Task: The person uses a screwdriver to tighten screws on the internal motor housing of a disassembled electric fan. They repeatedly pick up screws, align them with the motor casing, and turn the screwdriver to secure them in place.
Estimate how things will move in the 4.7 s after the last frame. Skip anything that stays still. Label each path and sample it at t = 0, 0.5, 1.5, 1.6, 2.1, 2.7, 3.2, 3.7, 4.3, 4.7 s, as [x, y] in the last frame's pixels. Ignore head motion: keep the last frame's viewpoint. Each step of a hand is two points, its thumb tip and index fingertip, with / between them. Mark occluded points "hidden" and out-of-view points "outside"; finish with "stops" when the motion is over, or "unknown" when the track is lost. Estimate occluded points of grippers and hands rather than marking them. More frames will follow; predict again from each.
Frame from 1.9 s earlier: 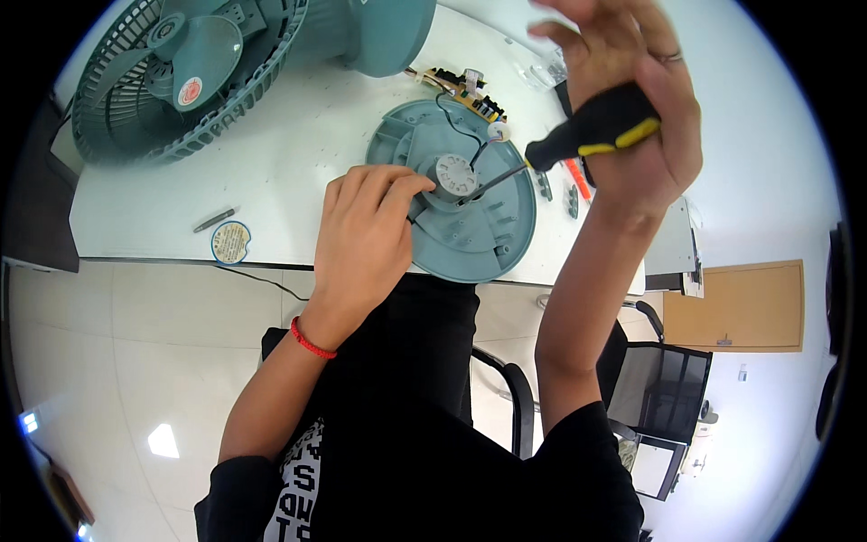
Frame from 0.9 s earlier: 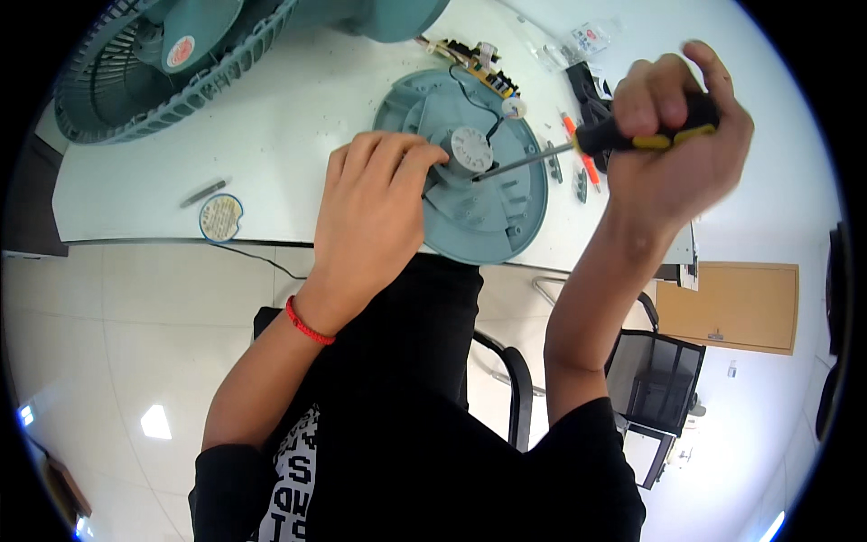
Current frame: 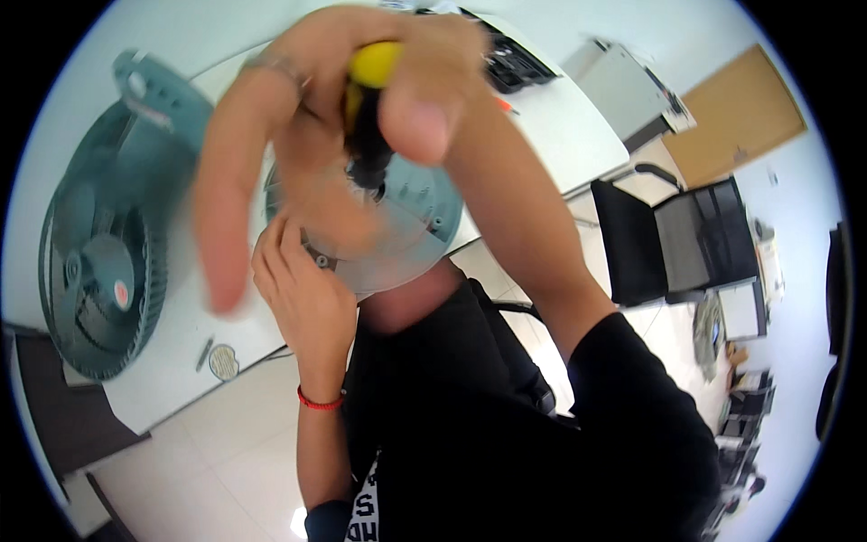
black and yellow screwdriver: [368, 146] [437, 144] hidden hidden [543, 33] [474, 83] [462, 99] [486, 100] [462, 90] [467, 80]
small white round wire holder: [374, 118] [374, 118] [374, 118] [374, 118] [374, 118] [363, 126] [340, 159] [357, 174] [346, 180] [348, 183]
left hand: [307, 275]/[301, 213] [308, 275]/[299, 206] [309, 280]/[303, 232] [309, 281]/[302, 235] [312, 278]/[302, 230] [306, 277]/[302, 233] [303, 279]/[301, 235] [301, 279]/[301, 237] [302, 283]/[298, 234] [304, 290]/[300, 243]
right hand: [288, 11]/[252, 37] [408, 146]/[177, 238] [270, 46]/[269, 68] [286, 21]/[284, 45] outside [526, 49]/[528, 45] [518, 60]/[520, 56] [524, 52]/[528, 51] [479, 39]/[481, 34] [480, 32]/[483, 27]

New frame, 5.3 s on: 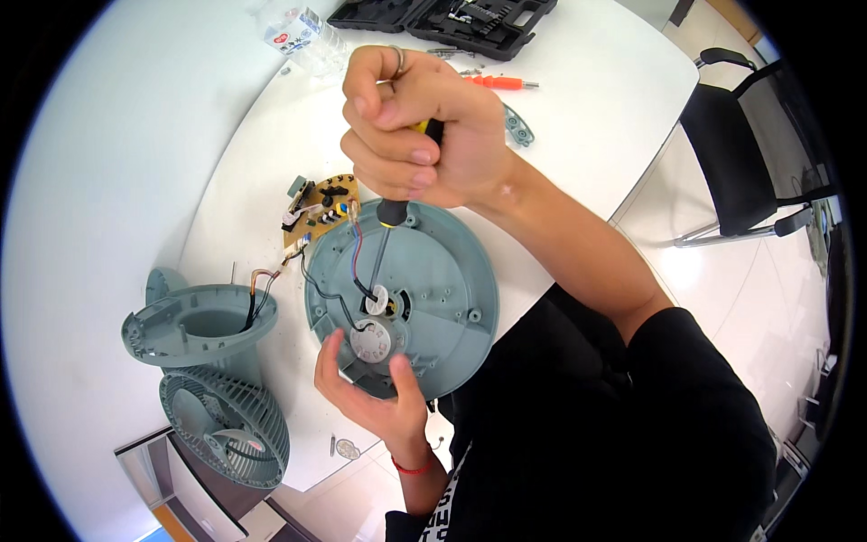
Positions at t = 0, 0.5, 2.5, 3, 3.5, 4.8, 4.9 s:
black and yellow screwdriver: [392, 213] [412, 198] hidden [456, 193] [395, 284] [392, 323] [390, 318]
left hand: [391, 354]/[339, 341] [385, 344]/[325, 335] [389, 341]/[327, 329] [387, 352]/[344, 334] [377, 386]/[328, 349] [393, 362]/[340, 345] [388, 361]/[337, 345]
right hand: [389, 116]/[378, 118] [437, 104]/[430, 109] unknown

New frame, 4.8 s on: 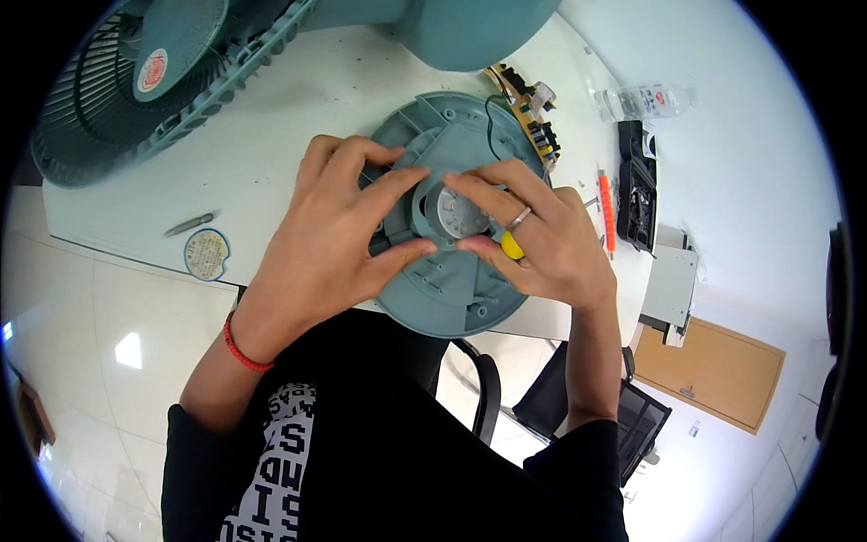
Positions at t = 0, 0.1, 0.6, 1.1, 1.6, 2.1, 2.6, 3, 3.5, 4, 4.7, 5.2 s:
black and yellow screwdriver: [512, 244] [510, 237] [526, 223] [584, 277] [572, 223] [579, 217] [573, 200] [559, 176] [565, 192] [568, 192] [590, 215] [591, 209]
left hand: [410, 245]/[421, 173] [407, 238]/[421, 167] [382, 221]/[404, 159] [371, 212]/[388, 151] [406, 217]/[418, 143] [407, 209]/[412, 138] [403, 209]/[387, 151] [407, 205]/[360, 166] [407, 203]/[368, 163] [408, 212]/[379, 163] [414, 219]/[397, 162] [420, 220]/[401, 161]
right hand: [467, 249]/[455, 184] [466, 243]/[457, 180] [494, 225]/[514, 200] [478, 206]/[489, 188] [499, 193]/[503, 178] [491, 200]/[482, 177] [498, 198]/[491, 184] [484, 194]/[473, 173] [498, 195]/[492, 193] [499, 196]/[497, 194] [496, 198]/[509, 194] [496, 195]/[494, 192]

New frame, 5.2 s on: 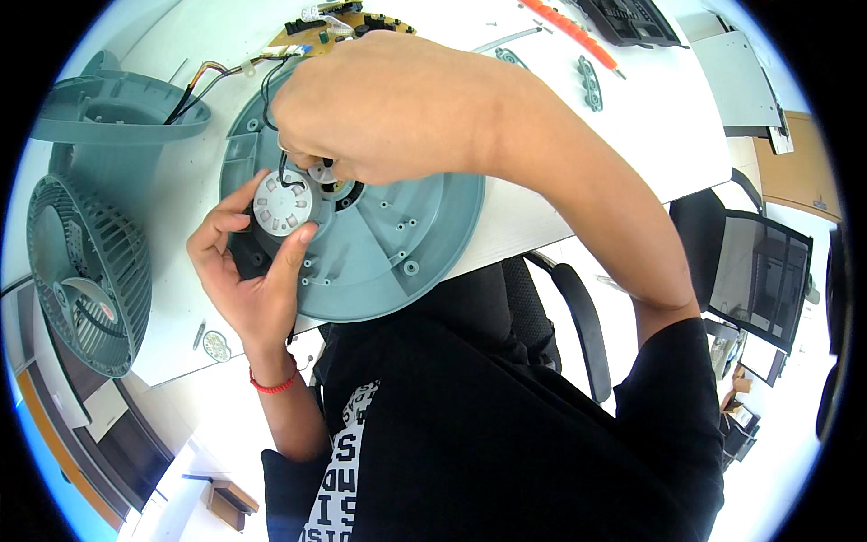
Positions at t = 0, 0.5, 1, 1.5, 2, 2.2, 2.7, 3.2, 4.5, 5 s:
black and yellow screwdriver: [485, 47] [474, 53] [507, 55] [500, 42] [437, 30] [485, 29] hidden hidden [455, 51] [445, 63]
left hand: [315, 223]/[239, 216] [312, 224]/[237, 211] [311, 218]/[237, 196] [308, 221]/[233, 194] [306, 224]/[227, 197] [304, 226]/[227, 196] [303, 223]/[227, 193] [301, 217]/[224, 189] [332, 255]/[238, 212] [332, 262]/[235, 213]
right hand: [350, 145]/[345, 144] [350, 147]/[348, 143] [367, 139]/[339, 136] [359, 139]/[350, 133] [353, 140]/[351, 138] [357, 136]/[354, 136] [330, 139]/[327, 125] [354, 138]/[346, 127] [365, 172]/[377, 161] [361, 169]/[383, 158]

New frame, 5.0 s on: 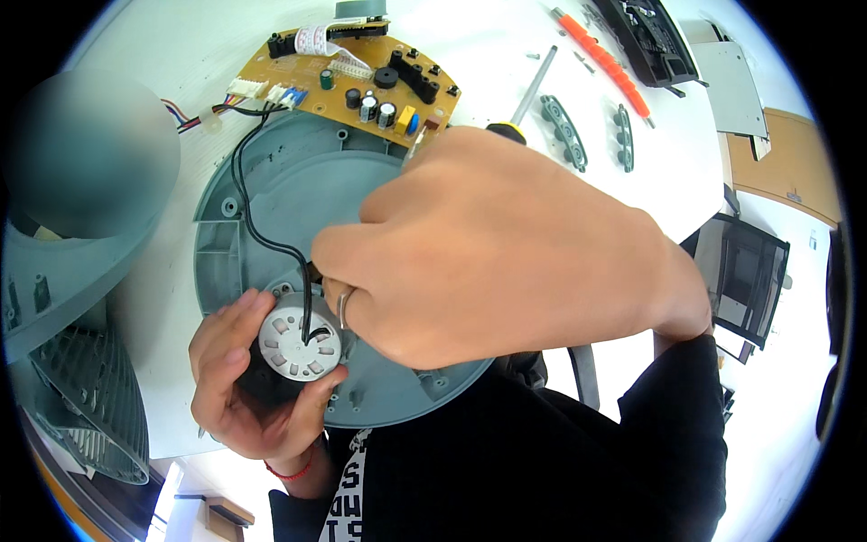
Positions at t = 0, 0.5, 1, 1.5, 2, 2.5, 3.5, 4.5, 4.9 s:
black and yellow screwdriver: [507, 133] [506, 142] [513, 136] [805, 308] [711, 281] [684, 287] [686, 379] [651, 381] [655, 374]
small metal screw: [532, 56] [532, 56] [532, 56] [532, 56] [532, 56] [572, 123] [636, 404] [413, 417] [389, 379]
left hand: [355, 367]/[232, 341] [343, 368]/[226, 340] [342, 354]/[236, 326] [303, 381]/[212, 323] [565, 92]/[586, 74] [489, 44]/[488, 31] [631, 422]/[678, 409] [405, 424]/[440, 443] [307, 406]/[285, 405]

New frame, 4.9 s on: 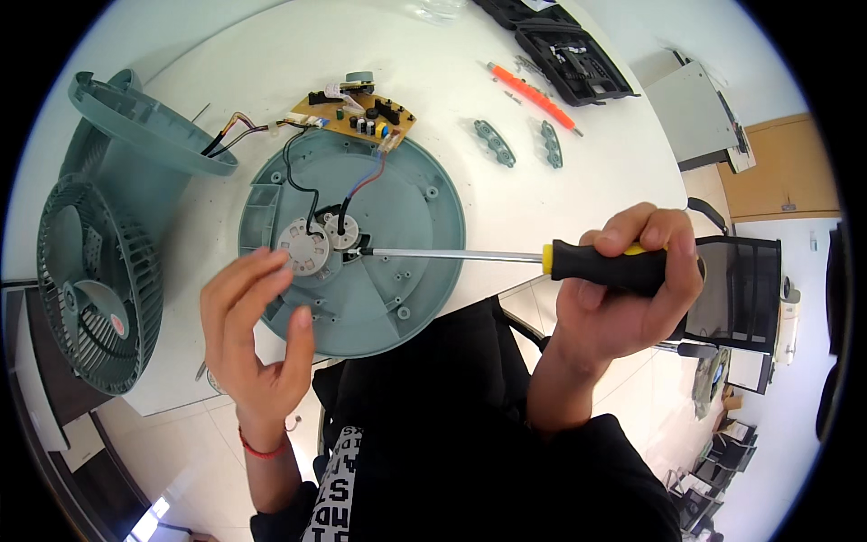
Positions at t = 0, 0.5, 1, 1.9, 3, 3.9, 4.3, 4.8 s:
black and yellow screwdriver: [569, 262] [516, 218] [494, 200] [444, 170] [359, 84] [333, 92] [331, 123] [322, 95]
small metal screw: [354, 252] [346, 234] [335, 210] [331, 190] hidden hidden hidden hidden
left hand: [297, 305]/[284, 271] [265, 335]/[261, 323] [266, 336]/[266, 328] [260, 338]/[261, 329] [327, 227]/[316, 194] [357, 171]/[322, 128] [337, 177]/[302, 116] [346, 193]/[306, 137]
right hand: [676, 245]/[645, 230] [685, 175]/[601, 162] [695, 143]/[583, 136] [526, 152]/[497, 46] [278, 119]/[283, 2] [308, 123]/[244, 19] [355, 123]/[236, 63] [321, 110]/[224, 52]

